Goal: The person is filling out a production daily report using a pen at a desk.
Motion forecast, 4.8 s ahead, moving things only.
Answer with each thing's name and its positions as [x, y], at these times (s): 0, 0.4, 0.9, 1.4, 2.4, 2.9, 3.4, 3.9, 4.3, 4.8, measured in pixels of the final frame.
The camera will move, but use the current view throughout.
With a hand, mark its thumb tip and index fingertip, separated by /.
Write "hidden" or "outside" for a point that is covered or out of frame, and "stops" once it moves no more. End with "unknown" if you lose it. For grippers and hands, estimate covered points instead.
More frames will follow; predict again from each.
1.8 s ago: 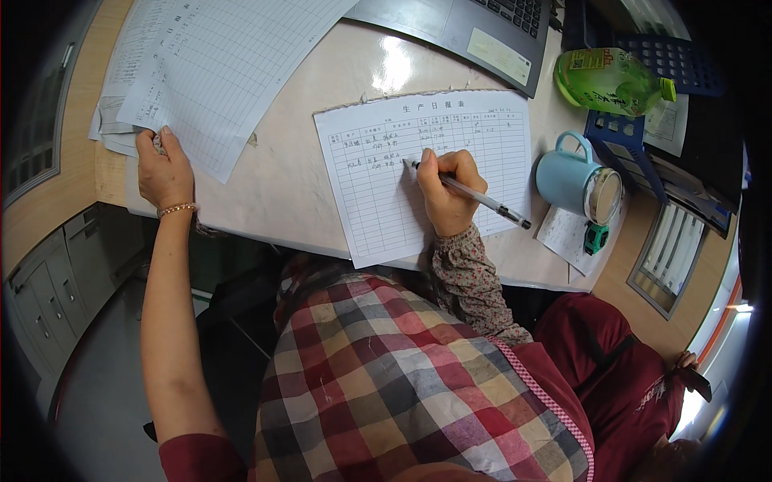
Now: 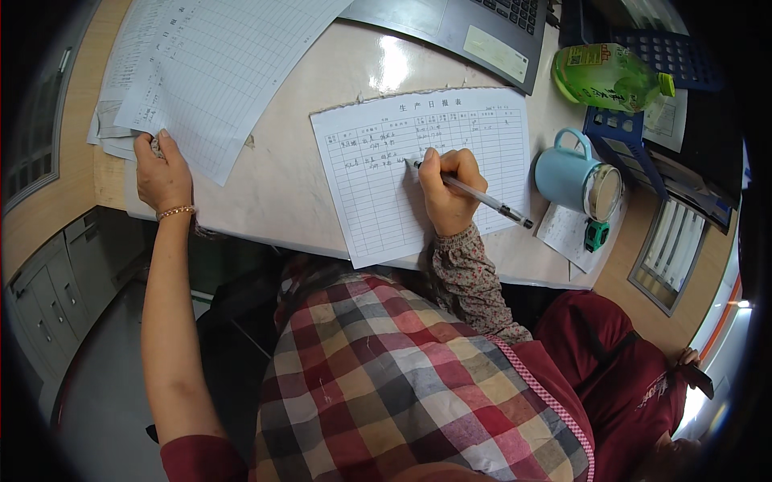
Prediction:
clear pen with black tip: [474, 194] [474, 194] [479, 190] [513, 189] [497, 184] [499, 187] [501, 186] [513, 186] [525, 181] [532, 183]
right hand: [425, 153]/[438, 175] [427, 154]/[439, 175] [433, 153]/[446, 175] [474, 147]/[483, 167] [454, 147]/[465, 167] [456, 147]/[467, 168] [458, 147]/[468, 167] [469, 146]/[477, 167] [487, 141]/[493, 159] [496, 143]/[500, 162]

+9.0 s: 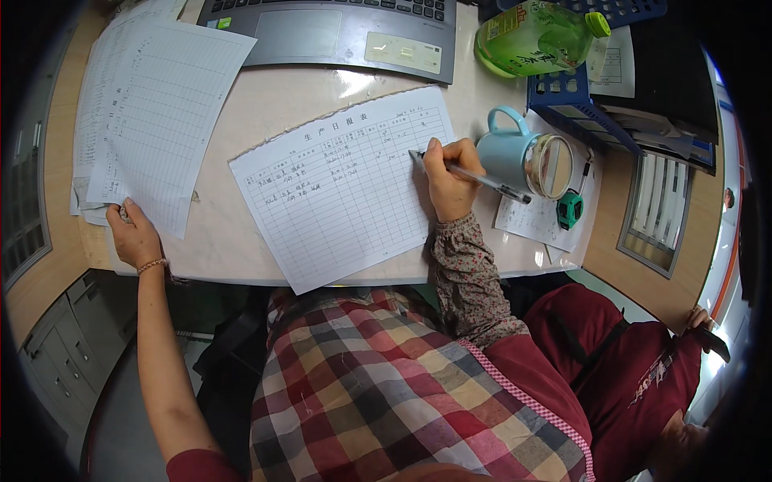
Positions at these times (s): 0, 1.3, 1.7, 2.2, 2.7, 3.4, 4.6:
clear pen with black tip: [476, 177] [483, 175] [476, 172] [478, 175] [473, 176] [446, 191] [367, 185]
production report form with handwriting: [343, 184] [327, 194] [316, 187] stops
blank report form: [163, 120] [164, 117] [165, 119] [164, 119] [163, 121] [234, 66] [236, 58]
left hand: [128, 199]/[119, 206] [131, 195]/[122, 201] [130, 196]/[121, 203] [130, 198]/[121, 204] [129, 198]/[119, 205] [195, 122]/[186, 125] [197, 111]/[189, 114]
right hand: [433, 142]/[443, 162] [437, 140]/[447, 158] [431, 140]/[441, 160] [432, 141]/[443, 161] [429, 140]/[440, 160] [408, 172]/[419, 184] [343, 191]/[355, 202]

